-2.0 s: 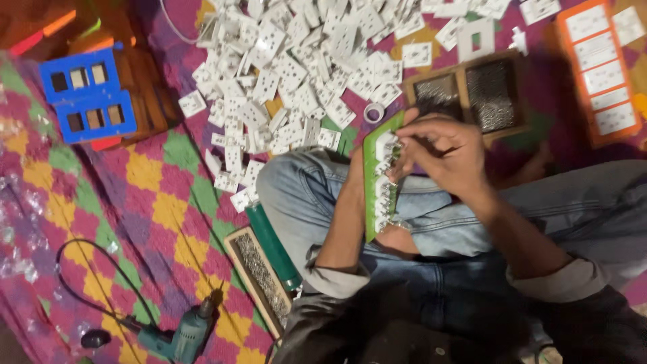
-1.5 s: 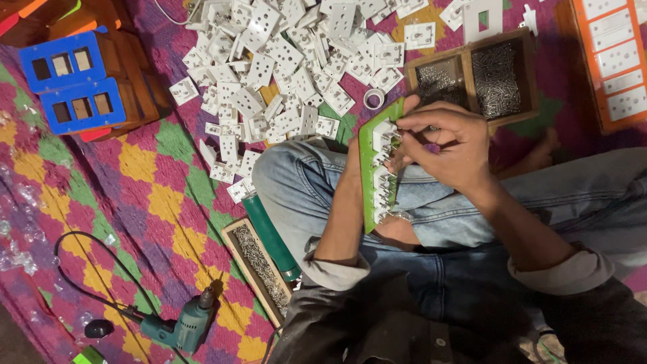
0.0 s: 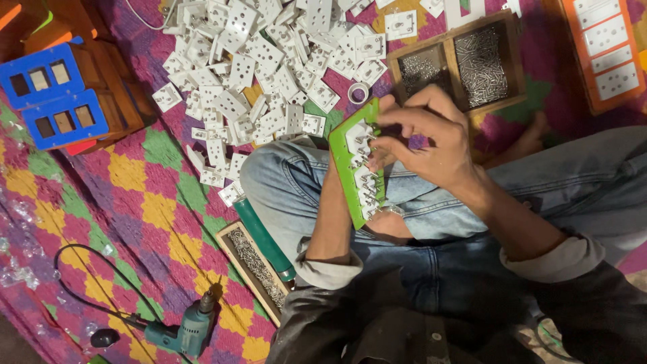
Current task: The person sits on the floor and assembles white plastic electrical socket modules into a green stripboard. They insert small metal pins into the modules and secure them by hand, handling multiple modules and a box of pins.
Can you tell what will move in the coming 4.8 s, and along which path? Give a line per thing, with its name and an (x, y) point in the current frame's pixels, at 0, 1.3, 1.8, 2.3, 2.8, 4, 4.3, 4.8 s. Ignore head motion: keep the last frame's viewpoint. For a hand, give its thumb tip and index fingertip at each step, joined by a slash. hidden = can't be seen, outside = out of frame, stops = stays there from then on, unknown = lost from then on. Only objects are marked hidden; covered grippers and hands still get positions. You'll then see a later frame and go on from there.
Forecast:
green switchboard with white sockets: (359, 163) (395, 135) (393, 135) (390, 135) (368, 151) (373, 163) stops
left hand: (356, 119)/(385, 100) (395, 104)/(384, 83) (394, 103)/(382, 84) (389, 101)/(377, 81) (353, 97)/(366, 84) (375, 103)/(390, 114) (374, 102)/(393, 112) (376, 102)/(390, 116)
right hand: (373, 142)/(381, 123) (465, 59)/(465, 52) (412, 89)/(413, 82) (418, 87)/(417, 80) (421, 104)/(423, 102) (400, 111)/(391, 104) (401, 115)/(392, 102) (395, 112)/(397, 103)

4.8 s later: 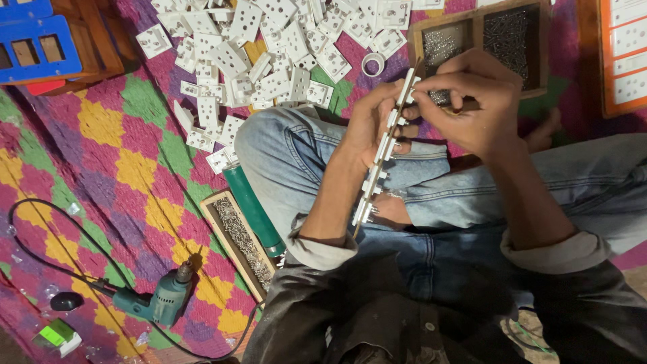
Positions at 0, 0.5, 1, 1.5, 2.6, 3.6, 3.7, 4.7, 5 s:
left hand: (397, 82)/(409, 100) (399, 85)/(412, 102) (399, 86)/(412, 101) (398, 85)/(413, 101) (401, 90)/(421, 107) (400, 87)/(415, 100) stops
right hand: (418, 94)/(424, 84) (418, 99)/(424, 86) (418, 98)/(425, 87) (420, 98)/(424, 88) (426, 97)/(425, 88) (423, 96)/(431, 87) (425, 93)/(431, 84) stops

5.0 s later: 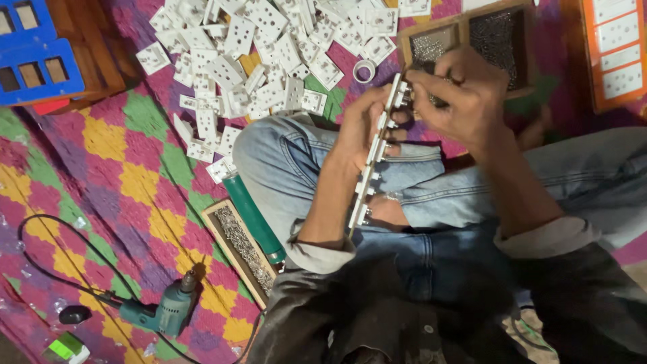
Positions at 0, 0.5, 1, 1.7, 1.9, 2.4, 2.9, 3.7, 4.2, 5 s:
green switchboard with white sockets: (375, 152) (380, 153) (406, 131) (408, 129) (408, 129) (407, 130) (409, 135) (399, 138) (388, 127) (384, 139)
left hand: (389, 89)/(406, 102) (387, 87)/(400, 98) (405, 110)/(395, 80) (413, 108)/(394, 83) (413, 108)/(393, 84) (410, 108)/(391, 85) (413, 110)/(392, 88) (410, 106)/(404, 85) (382, 95)/(402, 82) (388, 98)/(408, 96)
right hand: (420, 93)/(415, 89) (452, 70)/(452, 67) (498, 69)/(491, 67) (452, 69)/(444, 69) (451, 79)/(442, 75) (420, 109)/(423, 97) (420, 109)/(426, 97) (437, 90)/(435, 81) (435, 93)/(435, 93) (415, 103)/(423, 94)

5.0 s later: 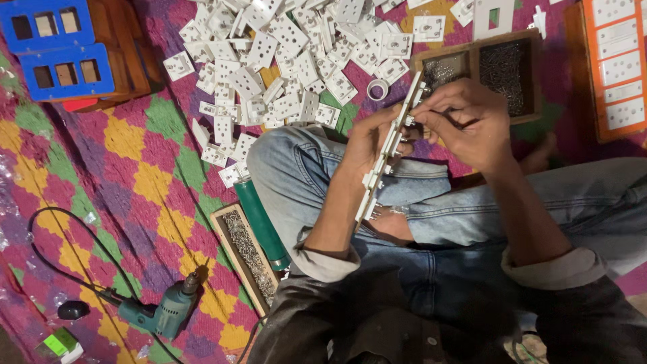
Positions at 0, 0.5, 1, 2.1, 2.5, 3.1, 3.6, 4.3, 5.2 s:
green switchboard with white sockets: (389, 148) (388, 147) (387, 144) (386, 145) (402, 140) (407, 116) (405, 113) (398, 111) (392, 115)
left hand: (395, 108)/(414, 107) (391, 107)/(407, 108) (391, 106)/(407, 107) (388, 105)/(407, 106) (390, 103)/(402, 95) (404, 111)/(401, 95) (414, 118)/(397, 91) (409, 115)/(386, 87) (384, 104)/(405, 99)
right hand: (421, 113)/(428, 104) (419, 121)/(414, 107) (429, 122)/(415, 112) (432, 118)/(413, 109) (487, 97)/(494, 94) (497, 90)/(497, 87) (493, 81)/(494, 72) (436, 101)/(439, 95) (436, 96)/(443, 95)

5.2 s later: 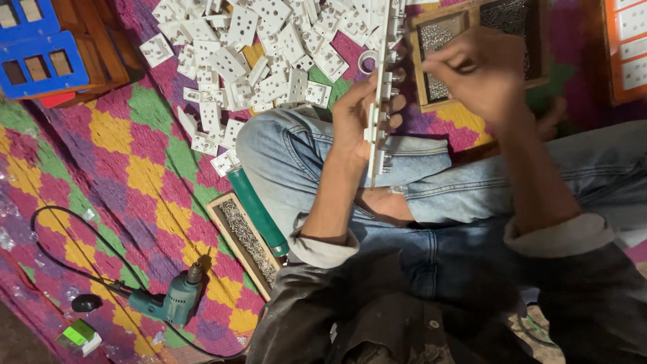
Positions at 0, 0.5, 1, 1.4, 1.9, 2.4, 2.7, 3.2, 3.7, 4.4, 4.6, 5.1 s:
green switchboard with white sockets: (381, 89) (391, 94) (386, 94) (389, 94) (387, 95) (385, 90) (379, 90) (383, 91) (388, 70) stops
left hand: (372, 78)/(395, 70) (383, 83)/(400, 82) (378, 82)/(396, 81) (379, 81)/(396, 83) (377, 83)/(395, 82) (375, 81)/(392, 83) (376, 81)/(393, 85) (376, 82)/(391, 84) (398, 97)/(367, 43) (404, 94)/(360, 49) stops
right hand: (429, 65)/(436, 63) (409, 89)/(406, 82) (399, 96)/(402, 82) (408, 82)/(410, 74) (410, 92)/(402, 82) (409, 91)/(401, 82) (409, 87)/(400, 82) (435, 67)/(433, 61) (497, 61)/(492, 59) (493, 53)/(491, 42) (457, 71)/(454, 55) (422, 84)/(434, 72)

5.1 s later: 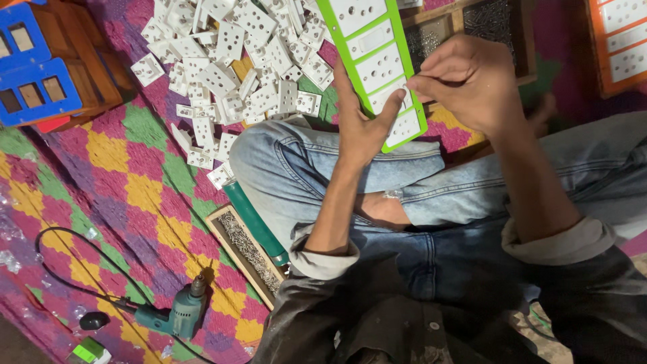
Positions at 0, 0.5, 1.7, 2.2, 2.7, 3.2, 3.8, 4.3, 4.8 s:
green switchboard with white sockets: (378, 66) (381, 70) (368, 68) (367, 73) (376, 78) (393, 82) (383, 83) stops
left hand: (401, 94)/(351, 47) (403, 99)/(355, 48) (395, 96)/(346, 51) (381, 98)/(355, 48) (364, 97)/(397, 67) (375, 98)/(402, 71) (370, 97)/(396, 76) (369, 98)/(395, 73) (367, 98)/(392, 72)
right hand: (414, 83)/(426, 70) (405, 93)/(418, 70) (425, 66)/(426, 60) (423, 70)/(421, 68) (411, 85)/(412, 78) (402, 106)/(396, 94) (390, 110)/(389, 94) stops

